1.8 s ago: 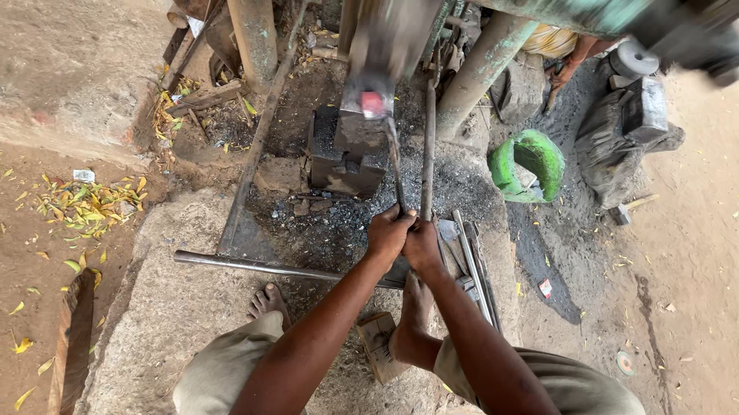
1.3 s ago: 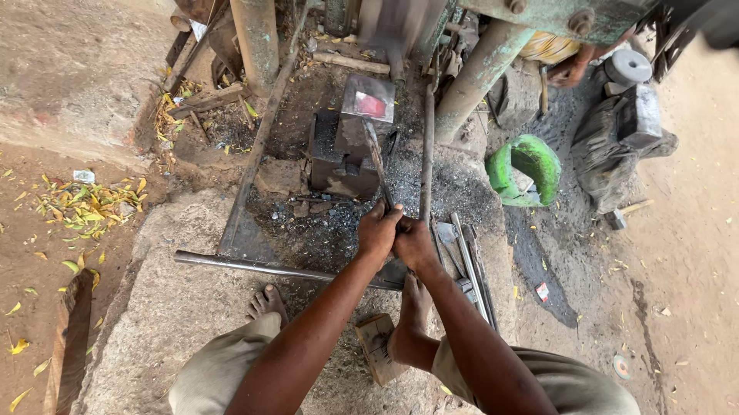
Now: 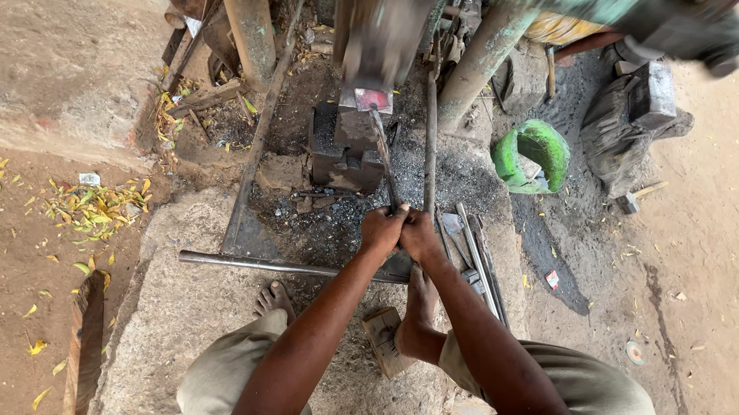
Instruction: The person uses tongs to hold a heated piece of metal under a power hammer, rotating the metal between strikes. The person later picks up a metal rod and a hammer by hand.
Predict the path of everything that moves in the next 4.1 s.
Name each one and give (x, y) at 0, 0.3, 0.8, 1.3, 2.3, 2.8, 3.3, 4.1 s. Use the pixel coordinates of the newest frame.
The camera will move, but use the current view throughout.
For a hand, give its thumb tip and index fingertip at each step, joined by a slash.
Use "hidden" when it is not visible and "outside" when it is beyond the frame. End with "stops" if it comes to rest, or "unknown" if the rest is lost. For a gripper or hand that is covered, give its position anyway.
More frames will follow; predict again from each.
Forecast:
long iron tongs: (390, 182) (392, 184) (404, 175) (408, 178) (418, 177) (415, 175) (414, 172) (411, 167)
heated flat metal piece: (371, 99) (370, 101) (374, 87) (364, 88) (358, 84) (357, 85) (350, 87) (346, 87)
left hand: (406, 208)/(403, 218) (406, 208)/(404, 223) (404, 204)/(408, 217) (410, 201)/(418, 209) (396, 258)/(380, 256) (398, 259)/(384, 254) (384, 263)/(385, 253) (384, 264)/(380, 254)
right hand: (392, 221)/(391, 224) (392, 224)/(392, 217) (407, 206)/(415, 176) (412, 209)/(417, 167) (434, 198)/(420, 156) (430, 195)/(418, 157) (435, 197)/(417, 153) (430, 190)/(412, 148)

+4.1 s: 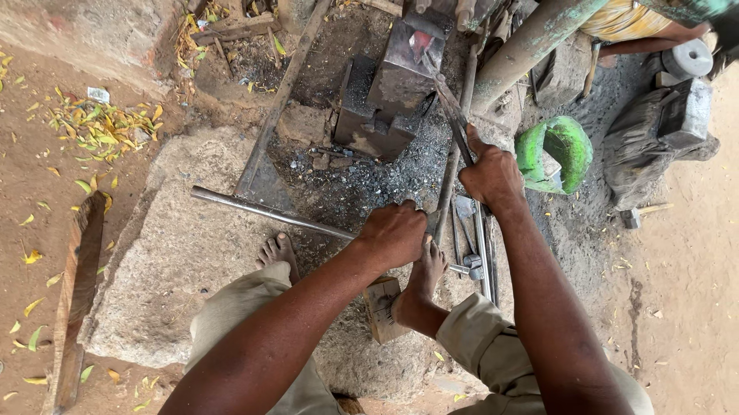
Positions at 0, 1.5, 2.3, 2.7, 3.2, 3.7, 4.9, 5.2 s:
long iron tongs: (464, 148) (451, 133) (454, 149) (448, 134) (449, 135) (452, 145) (441, 170) (436, 167)
heated flat metal piece: (420, 43) (415, 37) (419, 45) (416, 30) (420, 33) (418, 47) (429, 71) (440, 69)
left hand: (413, 242)/(409, 230) (403, 241)/(403, 234) (399, 250)/(401, 245) (401, 245)/(406, 234) (401, 242)/(402, 237) (403, 241)/(400, 237) (404, 239)/(397, 240) (408, 244)/(400, 239)
right hand: (479, 177)/(470, 128) (465, 163)/(461, 117) (457, 176)/(464, 133) (461, 166)/(459, 121) (461, 170)/(460, 124) (468, 177)/(462, 135) (435, 214)/(437, 178) (433, 218)/(437, 180)

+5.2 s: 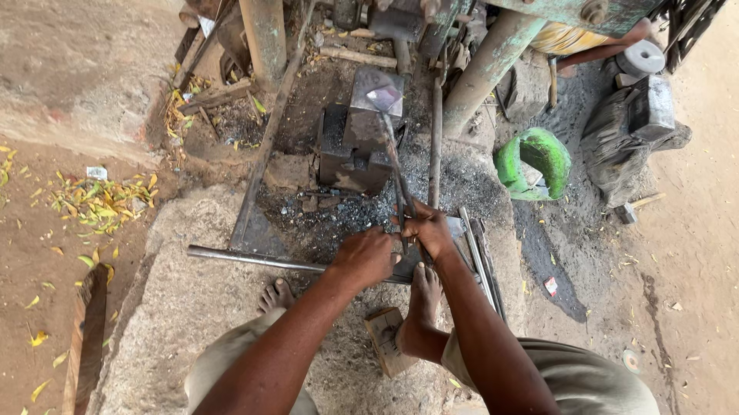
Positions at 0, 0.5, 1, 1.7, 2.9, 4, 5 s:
long iron tongs: (401, 184) (410, 189) (394, 188) (395, 188) (384, 177) (383, 176) (384, 182)
left hand: (388, 261)/(380, 258) (393, 265)/(377, 259) (391, 265)/(380, 258) (392, 264)/(379, 256) (397, 194)/(394, 208) (393, 199)/(394, 211) (397, 204)/(399, 218)
right hand: (408, 232)/(405, 196) (409, 230)/(406, 203) (389, 220)/(396, 192) (398, 224)/(397, 198) (379, 212)/(379, 207) (380, 219)/(379, 213) (384, 222)/(381, 225)

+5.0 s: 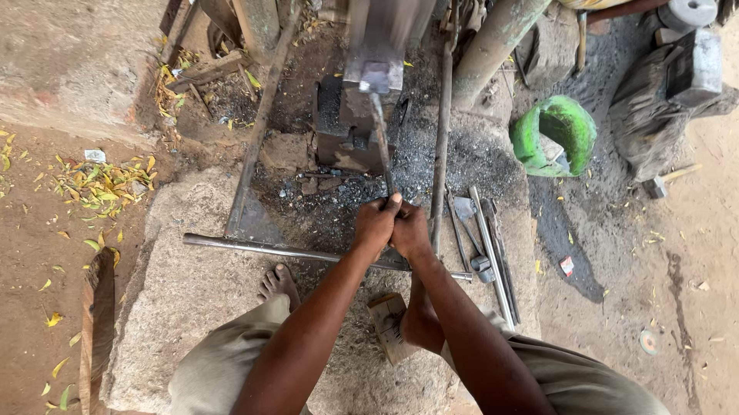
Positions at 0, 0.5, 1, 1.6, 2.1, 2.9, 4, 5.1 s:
long iron tongs: (387, 171) (380, 162) (387, 158) (390, 158) (394, 164) (415, 168) (421, 172) (382, 176)
heated flat metal piece: (374, 81) (360, 74) (373, 73) (376, 76) (370, 82) (359, 101) (371, 101) (346, 93)
left hand: (400, 195)/(403, 208) (393, 187)/(395, 198) (398, 186)/(401, 197) (402, 183)/(404, 195) (407, 185)/(404, 201) (428, 183)/(440, 185) (434, 181)/(447, 186) (399, 166)/(405, 177)
right hand: (386, 213)/(384, 215) (385, 206)/(382, 207) (389, 201)/(385, 202) (392, 202)/(385, 200) (396, 208)/(389, 188) (426, 209)/(426, 170) (431, 212)/(434, 175) (389, 229)/(386, 215)

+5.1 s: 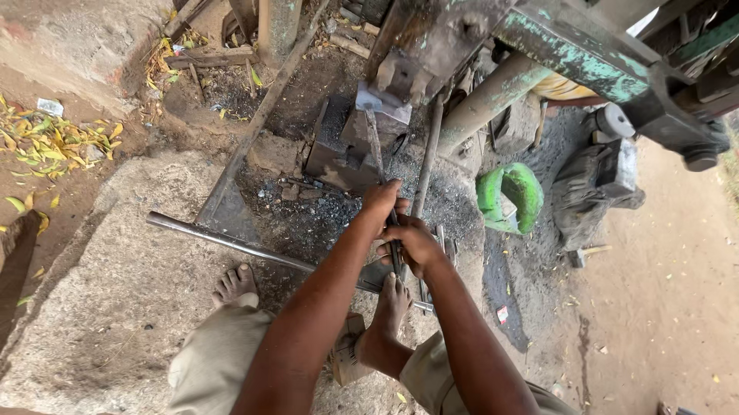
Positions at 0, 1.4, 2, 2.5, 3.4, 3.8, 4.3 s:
long iron tongs: (383, 184) (405, 175) (400, 173) (407, 176) (409, 190) (413, 184) (426, 172)
heated flat metal piece: (368, 100) (410, 92) (401, 90) (411, 92) (407, 107) (417, 106) (412, 94)
left hand: (399, 180)/(401, 192) (411, 200)/(413, 211) (411, 198)/(411, 209) (414, 199)/(414, 208) (421, 215)/(422, 225) (427, 206)/(421, 215) (336, 161)/(335, 147)
right hand: (384, 233)/(382, 221) (403, 205)/(395, 211) (399, 208)/(392, 211) (405, 209)/(397, 211) (410, 227)/(402, 232) (411, 218)/(403, 217) (418, 197)/(420, 204)

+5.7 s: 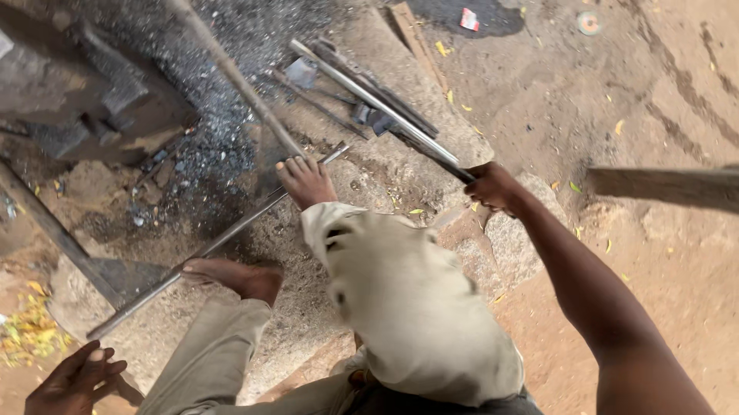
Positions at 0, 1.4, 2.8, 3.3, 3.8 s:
long iron tongs: (445, 164) (455, 105) (457, 105) (465, 107) (444, 154)
left hand: (97, 357)/(93, 352) (103, 390)/(92, 391) (110, 389)/(100, 390) (110, 387)/(96, 392) unknown
right hand: (466, 191)/(458, 177) (491, 110)/(480, 111) (493, 105)/(484, 108) (501, 117)/(488, 114) (469, 179)/(462, 171)

